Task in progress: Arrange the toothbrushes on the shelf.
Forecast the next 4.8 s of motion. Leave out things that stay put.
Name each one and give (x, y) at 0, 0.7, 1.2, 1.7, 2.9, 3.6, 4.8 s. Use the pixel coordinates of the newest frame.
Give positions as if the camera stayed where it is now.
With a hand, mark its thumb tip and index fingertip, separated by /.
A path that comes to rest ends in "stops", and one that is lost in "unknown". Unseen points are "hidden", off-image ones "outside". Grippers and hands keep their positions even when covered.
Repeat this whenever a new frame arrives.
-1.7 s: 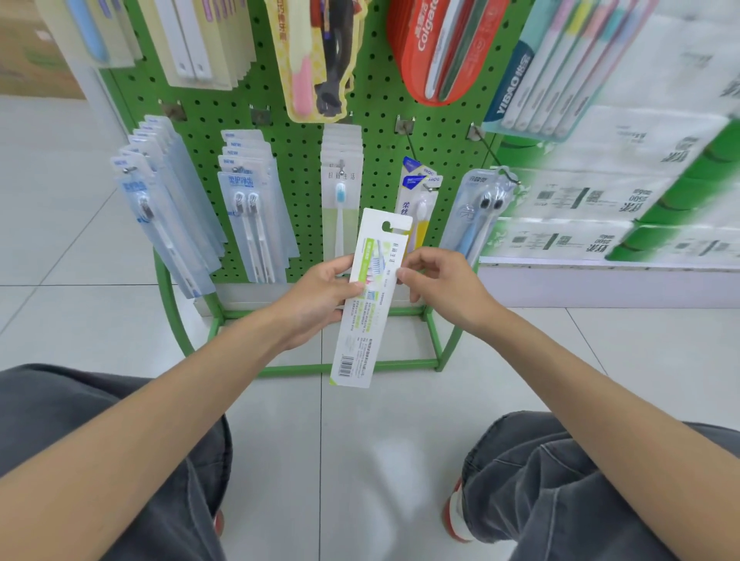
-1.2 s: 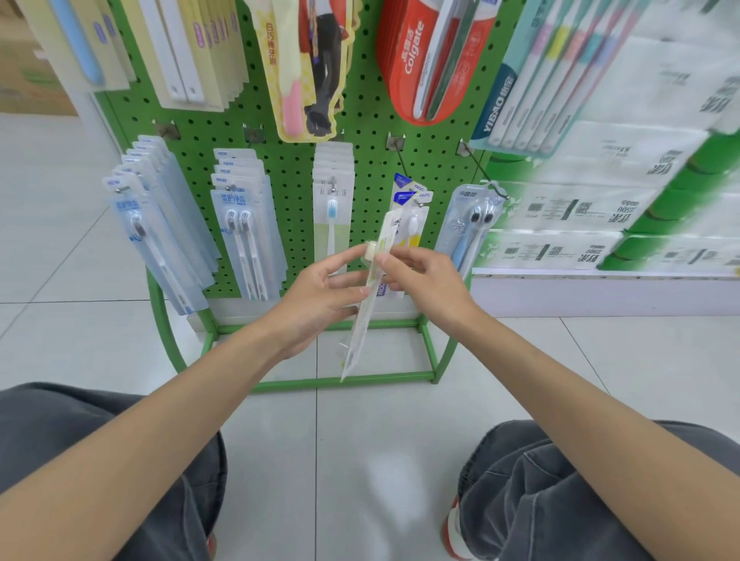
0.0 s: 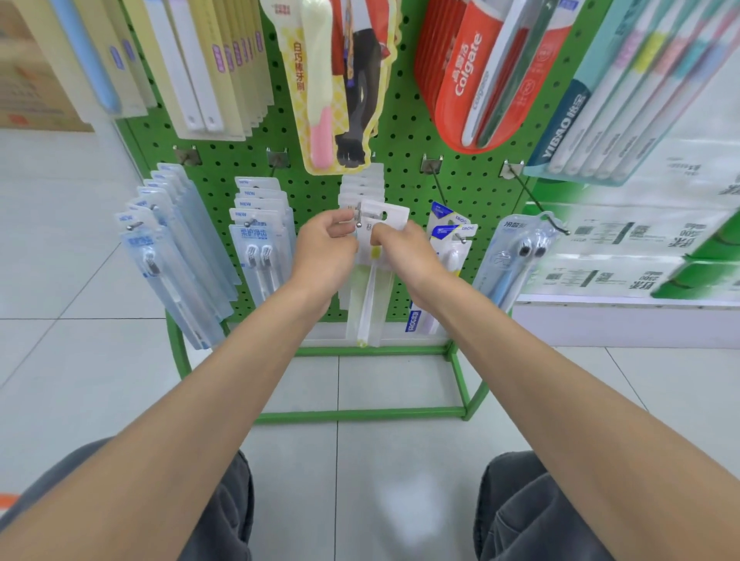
yellow-bristled toothbrush pack: (373, 276) (355, 265) (342, 280) (345, 277) (384, 317) stops
blue-bristled toothbrush pack: hidden hidden hidden hidden (414, 314) (413, 348) (405, 329)
left hand: (345, 246)/(353, 213) (339, 213)/(344, 210) (337, 209)/(345, 212) (335, 211)/(345, 215) (382, 281)/(375, 266) (403, 305)/(413, 307) (390, 269)/(407, 280)
right hand: (376, 240)/(364, 235) (365, 239)/(370, 223) (381, 227)/(372, 206) (390, 199)/(377, 184) (439, 248)/(420, 232) (430, 266)/(432, 277) (378, 410)/(387, 363)

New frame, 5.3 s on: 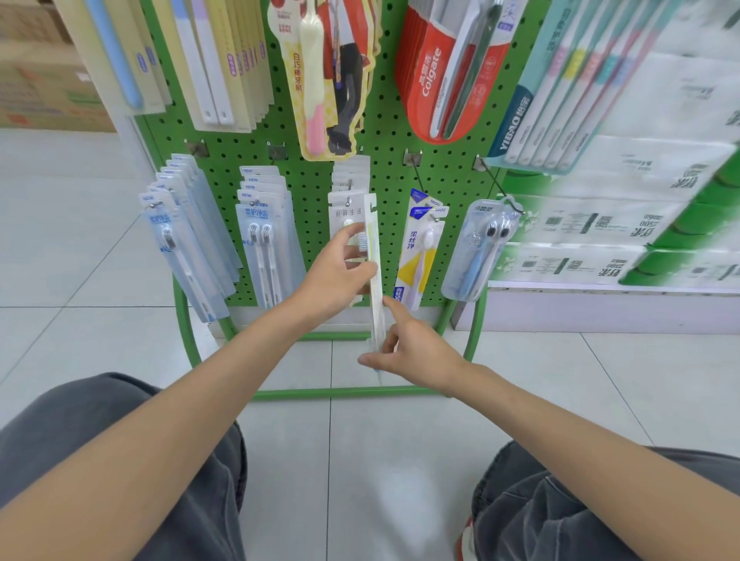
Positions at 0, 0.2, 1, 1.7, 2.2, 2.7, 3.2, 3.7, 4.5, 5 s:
yellow-bristled toothbrush pack: (346, 227) (346, 227) (346, 227) (346, 227) (346, 227) (346, 227) (354, 241) (346, 229) (337, 228) (344, 235)
blue-bristled toothbrush pack: (376, 289) (367, 280) (386, 314) (398, 304) (381, 287) (379, 279) (384, 238) (368, 241) (359, 247) hidden
left hand: (372, 264)/(373, 225) (358, 257)/(378, 233) (383, 266)/(405, 267) (393, 254)/(402, 251) (391, 244)/(408, 278) (394, 277)/(384, 268) (355, 227)/(330, 191) (352, 224)/(335, 191) (344, 222)/(336, 194) (344, 221)/(336, 193)
right hand: (357, 359)/(380, 293) (374, 354)/(379, 312) (433, 254)/(427, 254) (404, 231)/(409, 231) (409, 210)/(400, 218) (409, 207)/(400, 218) (403, 177)/(397, 183) (373, 181)/(369, 190) (364, 182)/(364, 182) (381, 181)/(380, 188)

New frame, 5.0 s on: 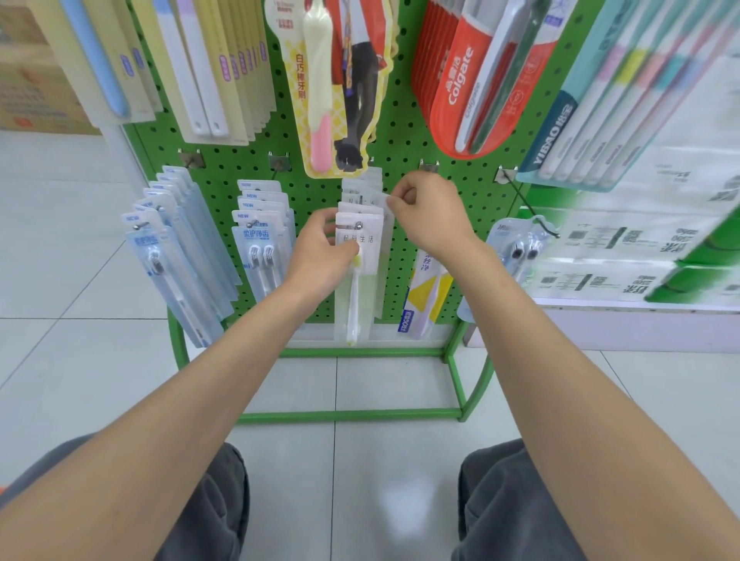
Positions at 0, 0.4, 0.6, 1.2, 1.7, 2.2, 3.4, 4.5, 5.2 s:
yellow-bristled toothbrush pack: (356, 280) (356, 286) (362, 296) stops
pink-bristled toothbrush pack: (384, 254) (395, 278) (400, 296) (393, 346) (390, 349) (382, 349) (394, 322) (413, 310) (416, 321)
left hand: (352, 241)/(344, 209) (353, 249)/(339, 216) (351, 264)/(313, 218) (414, 326)/(410, 304) (416, 318)/(404, 293) (403, 293)/(390, 282) (430, 312)/(389, 266) (401, 287)/(413, 277) (410, 286)/(433, 295)
right hand: (395, 197)/(394, 205) (423, 211)/(408, 207) (429, 234)/(414, 220) (409, 272)/(422, 280) (427, 263)/(423, 280) (395, 312)/(394, 345) (384, 427)/(396, 405) (417, 294)/(423, 273) (444, 222)/(446, 237)

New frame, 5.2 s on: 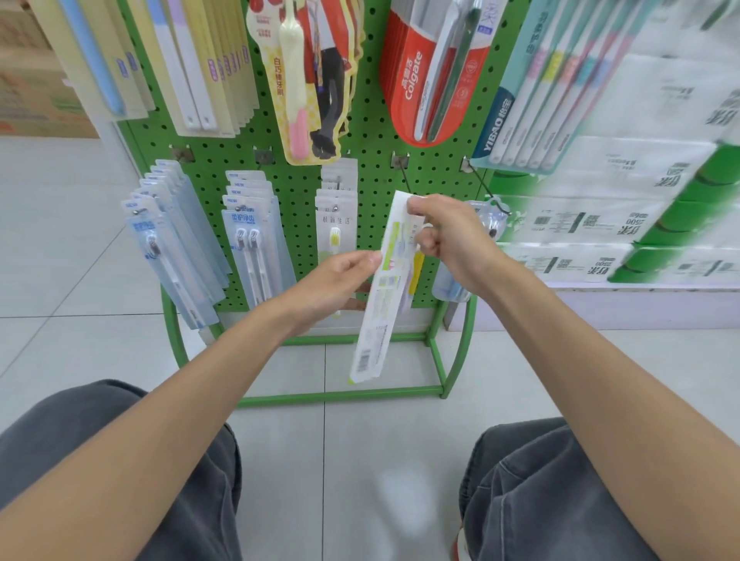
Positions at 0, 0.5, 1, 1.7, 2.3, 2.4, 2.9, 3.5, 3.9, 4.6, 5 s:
pink-bristled toothbrush pack: (386, 288) (363, 284) (379, 242) (367, 231) (351, 198) (347, 194) hidden hidden hidden hidden hidden
pink-bristled toothbrush pack: hidden hidden hidden hidden hidden hidden (343, 175) (345, 177) (369, 235) (379, 288) (384, 320)
left hand: (380, 257)/(401, 266) (386, 271)/(362, 272) (334, 227)/(313, 205) (345, 221)/(321, 182) (348, 233)/(343, 199) (347, 232)/(335, 196) (346, 230)/(334, 193) (343, 232)/(328, 195) (342, 236)/(321, 199) (344, 273)/(338, 254) (374, 296)/(374, 300)
right hand: (407, 201)/(409, 214) (395, 218)/(395, 230) (414, 190)/(419, 206) (369, 177)/(370, 187) (365, 184)/(350, 183) (358, 182)/(344, 182) (362, 173)/(353, 164) (364, 176)/(356, 176) (379, 181)/(370, 181) (400, 230)/(386, 223) (402, 255)/(392, 257)

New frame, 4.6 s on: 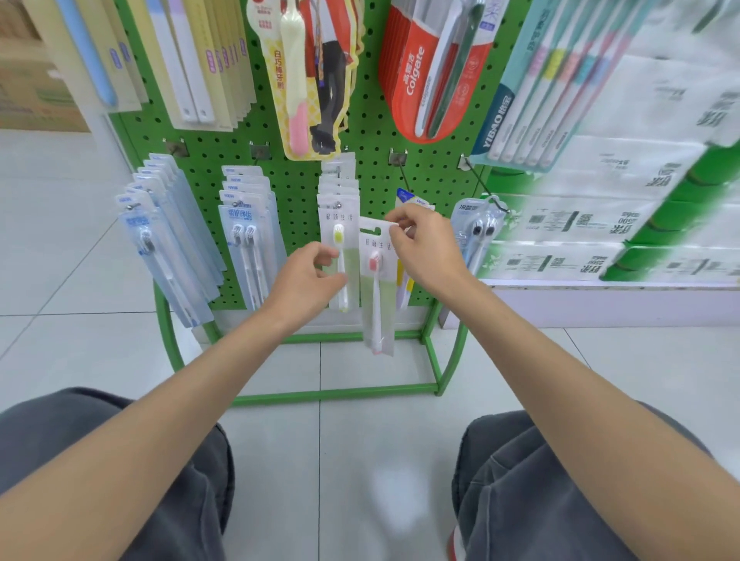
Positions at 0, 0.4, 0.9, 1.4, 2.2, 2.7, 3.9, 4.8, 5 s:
pink-bristled toothbrush pack: (378, 286) (383, 318) (370, 313) (369, 305) (379, 302) (374, 302) (369, 293) (386, 307) (383, 312)
left hand: (343, 271)/(337, 251) (373, 294)/(373, 297) (371, 275)/(376, 284) (355, 254)/(361, 256) (368, 252)/(374, 252) (392, 260)/(363, 262) (361, 278)/(365, 268) (377, 294)/(392, 286) (396, 299)/(404, 286)
right hand: (400, 227)/(385, 220) (401, 252)/(391, 254) (396, 243)/(399, 248) (378, 268)/(389, 290) (383, 373)/(387, 371) (383, 376)/(387, 368) (371, 377)/(355, 339) (430, 258)/(425, 269) (422, 258)/(418, 260)

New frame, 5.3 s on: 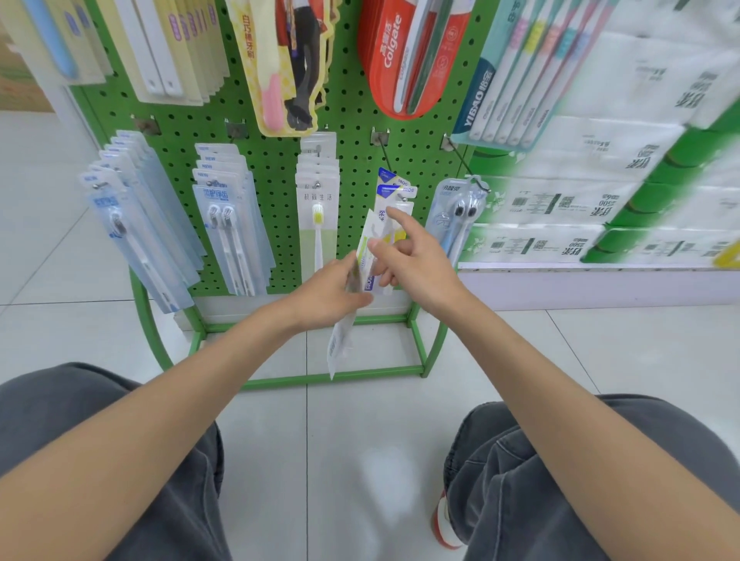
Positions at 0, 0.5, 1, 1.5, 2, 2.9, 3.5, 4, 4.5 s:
yellow-bristled toothbrush pack: (318, 238) (318, 238) (321, 235) (321, 219) (325, 217) (319, 222) (318, 227) stops
pink-bristled toothbrush pack: (353, 295) (355, 279) (362, 240) (358, 206) (353, 205) (324, 152) hidden hidden hidden
white and green toothbrush pack: hidden hidden hidden hidden hidden hidden (321, 147) (346, 204) (352, 234)
left hand: (380, 297)/(374, 278) (347, 274)/(366, 260) (316, 226)/(309, 198) (320, 214)/(289, 169) (325, 212)/(309, 169) (325, 207)/(308, 169) (324, 208)/(305, 168) (324, 210)/(309, 172) (344, 222)/(300, 180)
right hand: (372, 239)/(381, 212) (375, 227)/(370, 210) (378, 184)/(368, 194) (378, 160)/(386, 178) (347, 158)/(344, 155) (345, 145)/(331, 146) (343, 145)/(330, 143) (357, 147)/(349, 149) (365, 166)/(356, 153)

